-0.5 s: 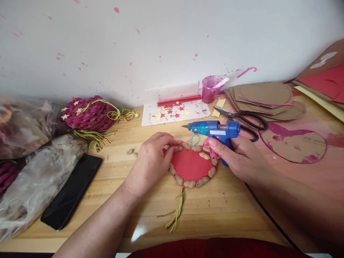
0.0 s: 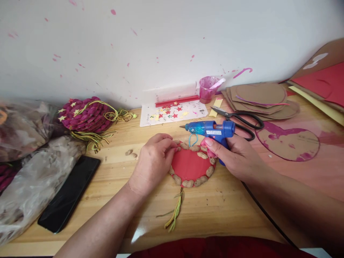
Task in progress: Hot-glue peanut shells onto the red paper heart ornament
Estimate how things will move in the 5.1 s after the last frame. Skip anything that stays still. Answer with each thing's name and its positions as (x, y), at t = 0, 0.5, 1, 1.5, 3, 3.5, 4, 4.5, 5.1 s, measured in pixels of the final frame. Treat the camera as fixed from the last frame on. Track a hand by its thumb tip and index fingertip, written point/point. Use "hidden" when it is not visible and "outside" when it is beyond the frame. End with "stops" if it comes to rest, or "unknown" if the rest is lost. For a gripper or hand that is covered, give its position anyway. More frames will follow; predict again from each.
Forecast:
blue hot glue gun: (213, 130) (212, 131) (213, 130) (218, 128) (217, 125) (217, 126) (218, 126) (221, 125) (218, 125)
left hand: (173, 147)/(178, 149) (172, 147)/(179, 150) (173, 147)/(178, 151) (165, 148)/(178, 145) (177, 161)/(183, 156) (176, 158)/(186, 153) (175, 157)/(188, 152) (120, 130)/(123, 132) (135, 153)/(138, 153)
right hand: (203, 139)/(209, 151) (203, 139)/(208, 149) (204, 138)/(204, 149) (208, 134)/(210, 143) (207, 133)/(205, 140) (207, 131)/(207, 141) stops

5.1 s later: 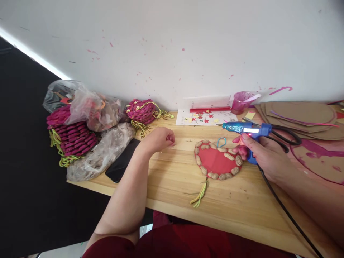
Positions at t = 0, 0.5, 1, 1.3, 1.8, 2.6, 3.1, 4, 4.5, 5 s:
blue hot glue gun: (249, 130) (249, 130) (249, 130) (249, 130) (249, 130) (249, 130) (250, 130) (252, 129) (261, 130) (251, 147)
peanut shell: (166, 142) (166, 142) (166, 142) (166, 142) (166, 142) (182, 144) (181, 144) (182, 138) (206, 144) (201, 136)
peanut shell: (173, 146) (173, 146) (177, 147) (176, 148) (183, 153) (183, 153) (183, 153) (183, 153) hidden hidden
left hand: (171, 144)/(173, 144) (173, 141)/(175, 143) (171, 144)/(176, 144) (173, 146)/(175, 147) (175, 140)/(177, 142) (179, 143)/(180, 144) (179, 142)/(181, 144) (182, 138)/(183, 140) (212, 145)/(205, 143) (204, 136)/(199, 138)
right hand: (239, 134)/(239, 143) (239, 134)/(240, 144) (239, 133)/(238, 143) (239, 134)/(240, 145) (240, 134)/(237, 143) (240, 133)/(236, 142) (241, 132)/(238, 142) (244, 132)/(240, 142) (254, 135)/(242, 146) (245, 154)/(244, 168)

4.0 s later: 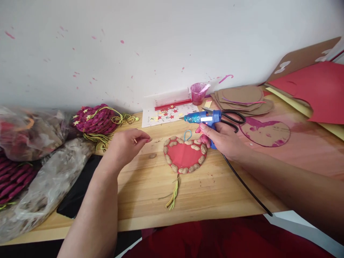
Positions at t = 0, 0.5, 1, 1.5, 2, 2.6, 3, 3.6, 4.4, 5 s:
blue hot glue gun: (205, 118) (210, 118) (205, 136) (205, 136) (205, 136) (205, 135) (205, 134) (205, 134) (205, 136) (203, 141)
peanut shell: (149, 140) (169, 142) (162, 135) (162, 137) (163, 137) (163, 137) (163, 137) (163, 136) (158, 133) (160, 134)
left hand: (148, 140)/(150, 142) (172, 142)/(168, 142) (162, 136)/(161, 137) (163, 137)/(161, 138) (164, 137)/(163, 138) (163, 137)/(163, 137) (163, 137)/(162, 137) (162, 137)/(161, 137) stops
right hand: (198, 122)/(200, 132) (204, 125)/(200, 136) (200, 145)/(204, 157) unknown

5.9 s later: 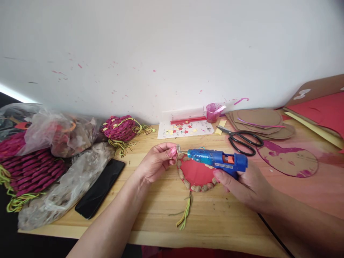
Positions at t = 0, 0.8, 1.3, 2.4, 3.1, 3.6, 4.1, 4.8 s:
blue hot glue gun: (221, 161) (221, 139) (220, 140) stops
peanut shell: (178, 149) (192, 161) (193, 163) stops
left hand: (179, 150)/(176, 151) (189, 158)/(194, 161) (192, 161)/(197, 164) (192, 160)/(197, 163) (190, 158)/(194, 162) stops
right hand: (213, 171)/(222, 180) (215, 143)/(214, 151) (214, 141)/(214, 152) (212, 143)/(213, 153) stops

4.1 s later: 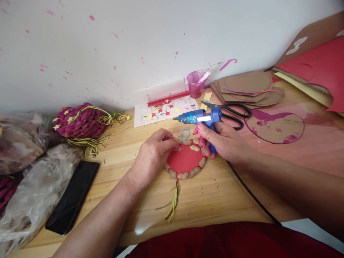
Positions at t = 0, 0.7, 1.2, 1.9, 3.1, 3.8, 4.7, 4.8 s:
left hand: (174, 144)/(179, 150) (173, 144)/(178, 150) (174, 143)/(179, 149) (161, 145)/(171, 139) (167, 163)/(180, 153) (141, 159)/(142, 162) (131, 156)/(134, 164) (134, 155)/(132, 169)
right hand: (195, 124)/(198, 134) (194, 123)/(198, 135) (193, 124)/(197, 136) (197, 123)/(198, 134) (201, 120)/(199, 131) (199, 120)/(199, 130) stops

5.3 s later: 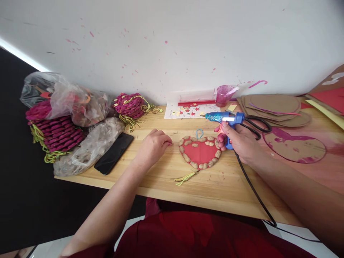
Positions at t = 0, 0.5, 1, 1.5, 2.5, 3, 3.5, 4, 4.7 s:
blue hot glue gun: (227, 118) (227, 119) (227, 119) (234, 115) (234, 127) stops
peanut shell: (170, 144) (173, 144) (174, 143) (178, 129) (189, 120) stops
left hand: (168, 142)/(171, 144) (172, 141)/(174, 143) (171, 141)/(174, 143) (180, 131)/(177, 131) (191, 120)/(188, 126) stops
right hand: (220, 120)/(219, 131) (221, 120)/(219, 131) (221, 120)/(219, 131) (228, 120)/(221, 129) (226, 133)/(222, 144) (225, 134)/(224, 147) stops

